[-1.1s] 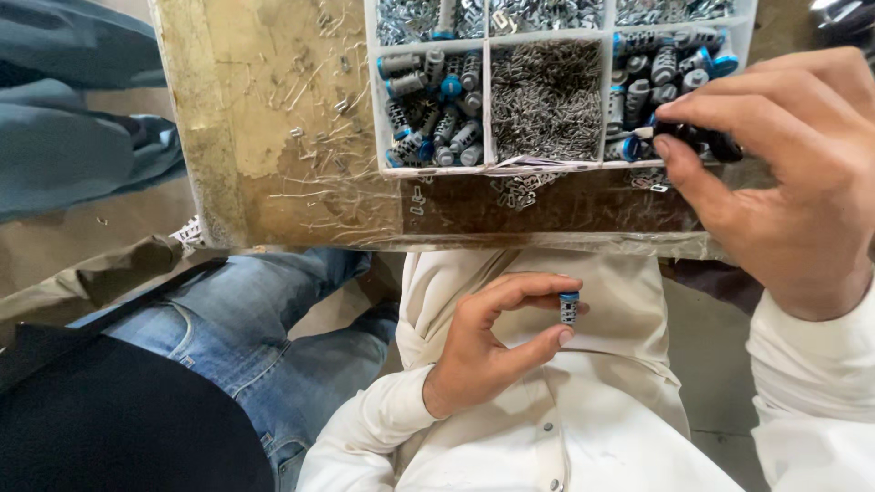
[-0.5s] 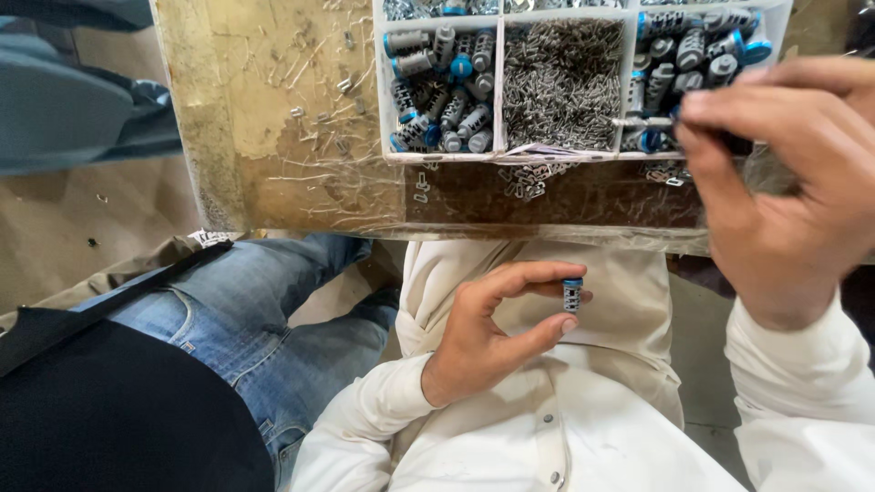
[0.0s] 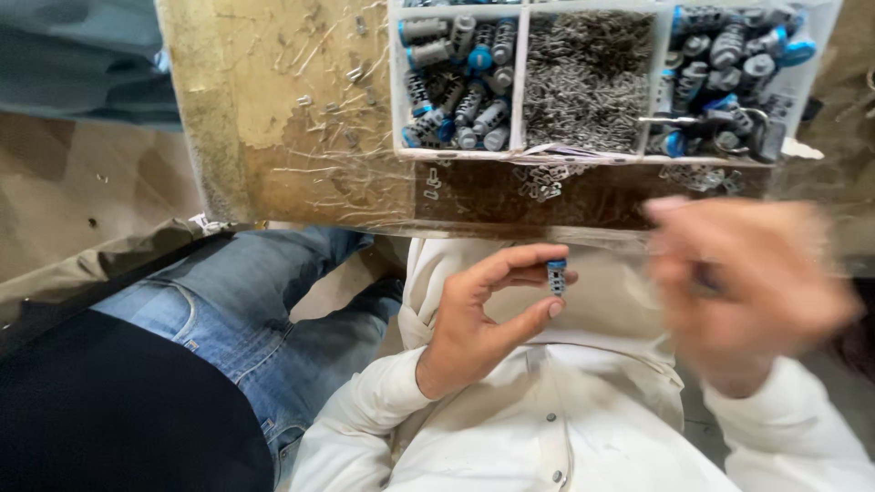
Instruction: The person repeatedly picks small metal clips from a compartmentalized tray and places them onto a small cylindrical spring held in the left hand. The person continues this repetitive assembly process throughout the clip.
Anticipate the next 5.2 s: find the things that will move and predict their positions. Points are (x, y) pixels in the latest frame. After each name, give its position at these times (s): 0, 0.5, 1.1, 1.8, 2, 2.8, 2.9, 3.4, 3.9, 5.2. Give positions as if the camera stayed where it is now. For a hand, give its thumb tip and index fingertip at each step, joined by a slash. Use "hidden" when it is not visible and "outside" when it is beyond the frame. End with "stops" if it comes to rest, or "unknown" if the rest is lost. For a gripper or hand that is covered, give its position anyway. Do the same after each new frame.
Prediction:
grey slotted lock cylinder with blue cap: (556, 279) (535, 263) (537, 256) (536, 258) (534, 253) (552, 266) (548, 267) (526, 273) (460, 248) (488, 262)
left hand: (558, 309)/(560, 249) (538, 291)/(534, 234) (538, 287)/(537, 232) (538, 287)/(535, 231) (540, 282)/(531, 223) (548, 296)/(548, 235) (545, 296)/(546, 235) (525, 299)/(520, 248) (469, 274)/(454, 221) (494, 291)/(483, 233)
right hand: (660, 223)/(672, 196) (599, 210)/(600, 196) (594, 219)/(590, 195) (603, 235)/(603, 215) (588, 256)/(593, 238) (568, 271)/(574, 251) (570, 272)/(572, 249) (542, 267)/(552, 250) (482, 217)/(468, 188) (502, 228)/(481, 192)

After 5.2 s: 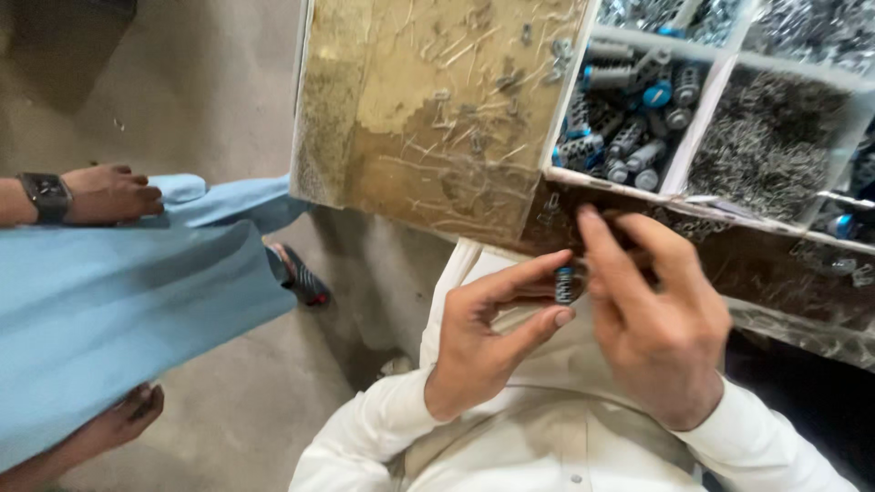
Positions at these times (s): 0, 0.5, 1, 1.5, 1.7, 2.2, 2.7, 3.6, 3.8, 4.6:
grey slotted lock cylinder with blue cap: (563, 286) (573, 296) (608, 302) (602, 292) (607, 296) (621, 296) (667, 315) (659, 319) (668, 322) (682, 324)
left hand: (567, 317)/(563, 255) (578, 327)/(572, 255) (602, 338)/(611, 267) (602, 330)/(603, 263) (612, 332)/(608, 265) (627, 333)/(619, 261) (663, 350)/(670, 277) (659, 354)/(664, 285) (666, 361)/(672, 290) (679, 358)/(687, 289)
right hand: (595, 254)/(588, 214) (608, 287)/(617, 272) (626, 319)/(636, 304) (678, 279)/(697, 250) (693, 274)/(705, 246) (694, 297)/(714, 283) (678, 333)/(701, 319) (795, 311)/(821, 282) (760, 300)/(775, 272) (687, 338)/(710, 312)

